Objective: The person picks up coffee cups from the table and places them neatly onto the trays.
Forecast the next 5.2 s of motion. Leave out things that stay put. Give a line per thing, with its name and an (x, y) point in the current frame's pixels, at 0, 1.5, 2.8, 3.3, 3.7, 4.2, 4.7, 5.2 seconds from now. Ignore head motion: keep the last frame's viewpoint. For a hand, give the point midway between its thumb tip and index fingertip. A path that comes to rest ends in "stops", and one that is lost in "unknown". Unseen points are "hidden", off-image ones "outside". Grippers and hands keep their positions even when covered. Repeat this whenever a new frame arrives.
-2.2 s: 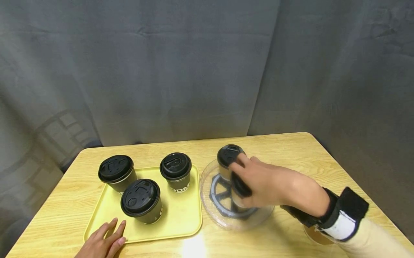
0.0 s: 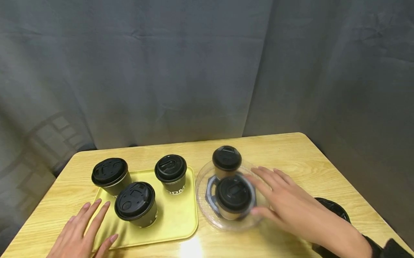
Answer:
left hand: (116, 219) (173, 223) (202, 225) (210, 227) (214, 227) (217, 230) (217, 228) (213, 227)
right hand: (250, 195) (281, 200) (301, 204) (303, 207) (307, 208) (311, 211) (316, 216) (314, 217)

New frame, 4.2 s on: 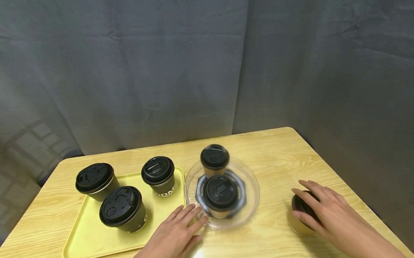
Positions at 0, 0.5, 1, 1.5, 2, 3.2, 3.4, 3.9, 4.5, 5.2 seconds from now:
brown paper coffee cup with black lid: (220, 196) (220, 196) (220, 196) (220, 196) (220, 196) (214, 195) (213, 195) (211, 193) stops
brown paper coffee cup with black lid: (215, 161) (215, 161) (215, 161) (215, 161) (215, 161) (220, 161) (221, 161) (224, 161) (226, 161) (227, 162)
left hand: (207, 230) (206, 227) (203, 227) (206, 227) (205, 227) (198, 219) (197, 217) (193, 211) (196, 206) (198, 215)
right hand: (297, 205) (302, 210) stops

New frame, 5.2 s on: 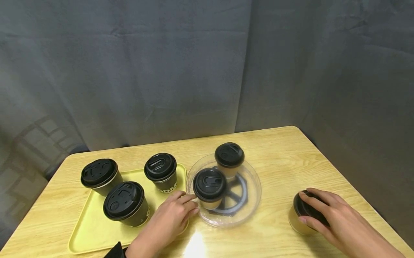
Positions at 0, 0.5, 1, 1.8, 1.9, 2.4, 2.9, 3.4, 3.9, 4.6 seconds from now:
brown paper coffee cup with black lid: (210, 188) (209, 188) (208, 187) (206, 184) (206, 185) (206, 184) (204, 181) (204, 179) stops
brown paper coffee cup with black lid: (229, 160) (230, 160) (231, 161) (233, 163) (233, 164) (233, 165) (237, 167) stops
left hand: (199, 212) (197, 214) (196, 210) (198, 210) (200, 214) (204, 222) (198, 214) (194, 210) (192, 205) (192, 206)

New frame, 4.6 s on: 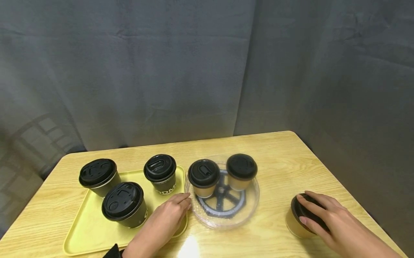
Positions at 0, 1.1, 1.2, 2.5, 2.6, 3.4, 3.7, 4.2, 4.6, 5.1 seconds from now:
brown paper coffee cup with black lid: (305, 215) (290, 198) (286, 197) (232, 198) (232, 199) (229, 203) (229, 203) (229, 203) (230, 202) (232, 200)
left hand: (191, 208) (191, 208) (191, 207) (191, 207) (191, 207) (191, 207) (191, 207) (193, 209) (194, 205) (177, 198)
right hand: (301, 212) (287, 195) (284, 195) (227, 197) (226, 198) (223, 200) (222, 199) (222, 199) (225, 200) (232, 195)

